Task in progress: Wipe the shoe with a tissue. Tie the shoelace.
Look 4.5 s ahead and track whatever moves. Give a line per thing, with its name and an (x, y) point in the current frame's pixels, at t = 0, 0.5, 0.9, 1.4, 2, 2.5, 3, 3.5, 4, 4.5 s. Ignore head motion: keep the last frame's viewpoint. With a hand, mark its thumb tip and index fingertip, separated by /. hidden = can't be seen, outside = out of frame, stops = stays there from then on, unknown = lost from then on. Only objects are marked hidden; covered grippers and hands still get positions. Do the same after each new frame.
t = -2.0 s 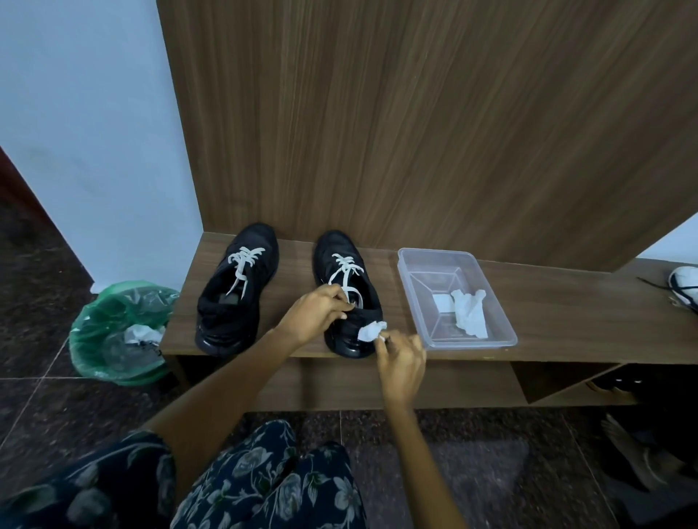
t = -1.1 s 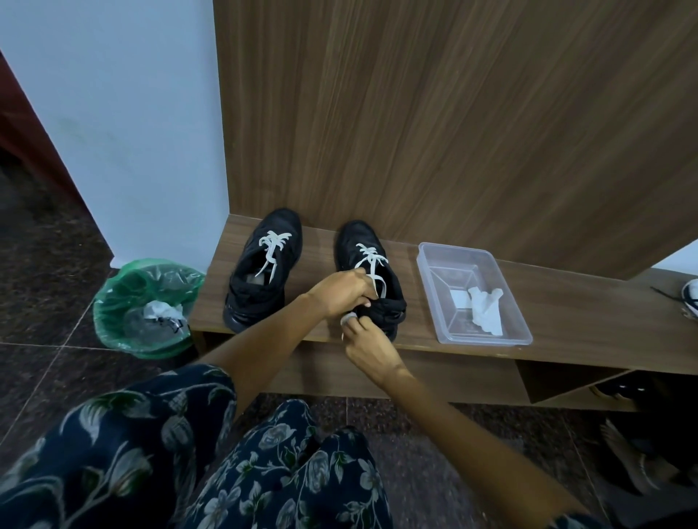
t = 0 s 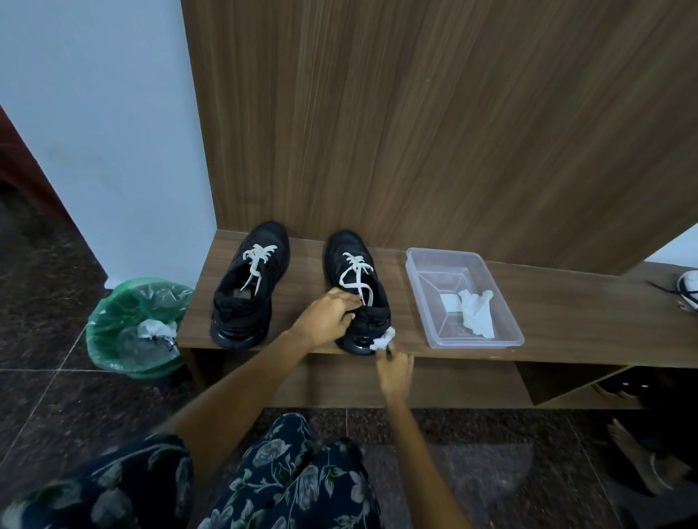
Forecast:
black sneaker with white laces: (357, 289) (354, 290) (351, 297) (350, 294) (346, 292) (336, 286) (334, 293) stops
small crumpled white tissue: (383, 339) (373, 340) (371, 313) (365, 301) (370, 300) (359, 334) (316, 340) (122, 351) (141, 323) hidden
left hand: (352, 314)/(360, 298) (364, 324)/(359, 312) (336, 327)/(341, 319) (340, 325)/(337, 310) (346, 323)/(336, 320) (342, 318)/(335, 313) (302, 336)/(309, 333) (128, 362)/(131, 358) (137, 329)/(141, 328) (151, 302)/(158, 296)
right hand: (381, 352)/(380, 350) (378, 346)/(384, 333) (376, 317)/(372, 310) (370, 298)/(366, 290) (375, 307)/(369, 304) (354, 346)/(352, 339) (314, 343)/(313, 340) (122, 357)/(119, 359) (140, 329)/(141, 322) (125, 317)/(115, 294)

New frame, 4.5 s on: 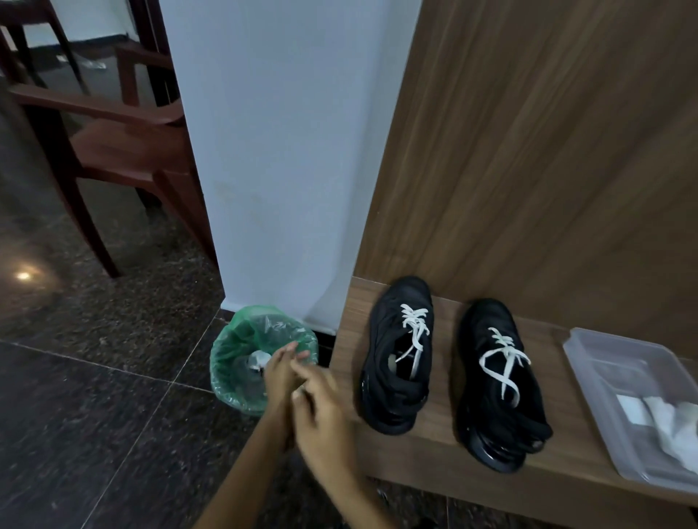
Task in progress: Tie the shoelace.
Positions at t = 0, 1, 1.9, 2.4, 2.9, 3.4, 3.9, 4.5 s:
black sneaker with white laces: (398, 354) (402, 393) (402, 393) (403, 394) (401, 392) (410, 400) (405, 398) (400, 391)
left hand: (296, 355)/(301, 349) (407, 371)/(401, 341) (404, 326)/(402, 313) (394, 311)/(389, 293) (411, 326)/(404, 296) (449, 291)/(475, 293) (422, 335)/(433, 334) (351, 327)/(362, 321)
right hand: (298, 388)/(289, 358) (430, 373)/(429, 360) (432, 357)/(431, 342) (455, 338)/(444, 320) (440, 341)/(428, 320) (435, 320)/(417, 320) (447, 340)/(432, 335) (467, 367)/(469, 356)

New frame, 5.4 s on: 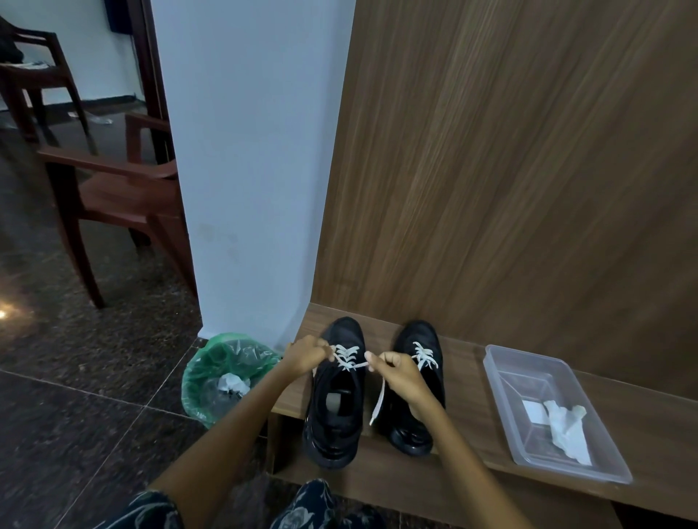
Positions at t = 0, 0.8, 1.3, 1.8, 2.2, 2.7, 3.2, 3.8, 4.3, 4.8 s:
black sneaker with white laces: (336, 393) (337, 392) (340, 392) (339, 392) (338, 391) (335, 392) (336, 393) (335, 393) (335, 392) (316, 377)
left hand: (329, 350)/(334, 364) (344, 360)/(348, 352) (359, 347)/(358, 346) (355, 357)/(360, 358) (355, 365)/(351, 351) (343, 367)/(348, 351) (346, 338)/(353, 351) (330, 359)/(326, 352) (327, 369)/(325, 363) (300, 359)/(302, 354)
right hand: (363, 354)/(372, 375) (350, 350)/(356, 346) (350, 349)/(350, 359) (355, 353)/(353, 360) (357, 352)/(350, 354) (350, 365)/(352, 359) (355, 361)/(360, 364) (368, 366)/(368, 375) (347, 387)/(357, 385) (323, 381)/(332, 372)

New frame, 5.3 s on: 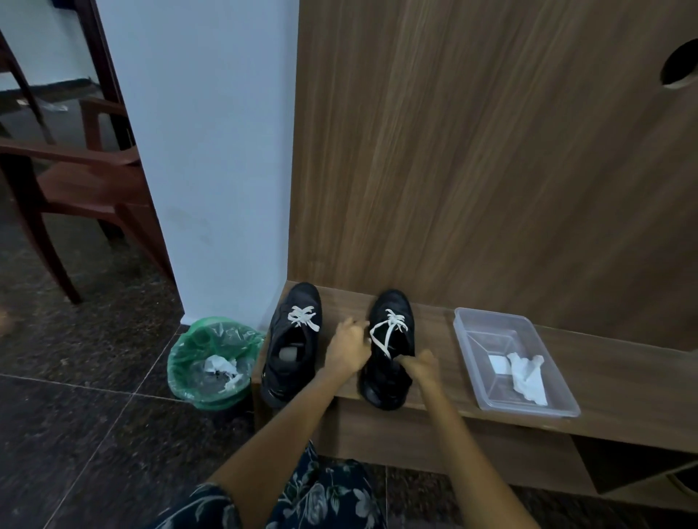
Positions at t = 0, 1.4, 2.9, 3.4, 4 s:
black sneaker with white laces: (388, 349) (366, 359) (364, 363) (366, 360) (367, 357)
left hand: (364, 340)/(366, 328) (361, 336)/(357, 326) (373, 339)/(372, 339) (350, 284)/(358, 299) (397, 261)/(401, 282)
right hand: (396, 361)/(405, 358) (415, 312)/(413, 306) (379, 341)/(383, 337) (410, 315)/(407, 316) (374, 293)/(365, 303)

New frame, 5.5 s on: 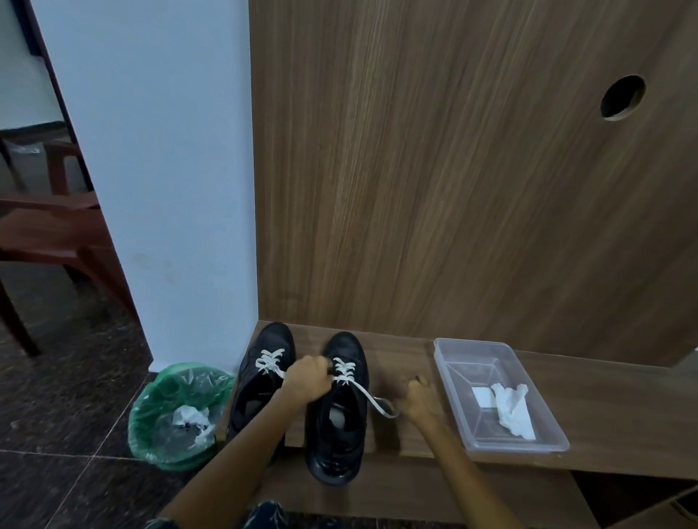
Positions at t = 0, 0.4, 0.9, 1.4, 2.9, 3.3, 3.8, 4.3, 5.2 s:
left hand: (326, 372)/(325, 371) (317, 372)/(316, 376) (328, 344)/(340, 352) (342, 360)/(342, 351) (339, 352)/(347, 350) (351, 374)/(357, 367) (349, 371)/(359, 377) (348, 374)/(354, 381) (350, 368)/(353, 371)
right hand: (393, 395)/(400, 382) (363, 395)/(365, 403) (376, 343)/(363, 363) (352, 366)/(346, 361) (346, 358)/(339, 366) (346, 357)/(340, 364) (341, 369)/(341, 376) (352, 379)/(349, 375) (357, 379)/(354, 376)

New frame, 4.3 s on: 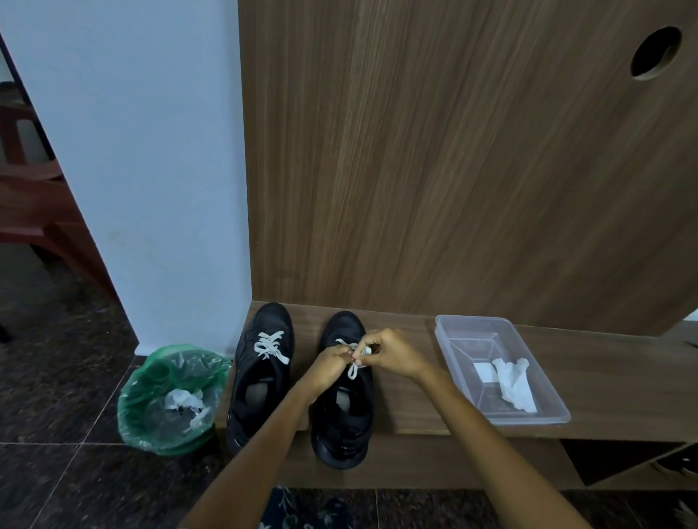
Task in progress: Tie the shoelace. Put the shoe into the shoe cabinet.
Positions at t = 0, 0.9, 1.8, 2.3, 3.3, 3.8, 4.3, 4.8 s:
black sneaker with white laces: (342, 390) (347, 391) (346, 392) (346, 391) (316, 382) (319, 373) (325, 349) (329, 350)
black sneaker with white laces: (261, 376) (261, 376) (261, 376) (261, 376) (257, 373) (261, 368) (269, 341) (273, 345)
left hand: (354, 357)/(362, 364) (356, 350)/(359, 354) (325, 354)/(332, 354) (336, 390)/(335, 374) (260, 409)/(268, 389) (265, 410)/(271, 392) (249, 419)/(263, 375) (245, 438)/(259, 407)
right hand: (359, 362)/(356, 358) (364, 362)/(361, 359) (385, 370)/(389, 367) (368, 394)/(364, 382) (316, 417)/(314, 393) (316, 422)/(320, 406) (337, 411)/(321, 393) (339, 416)/(323, 397)

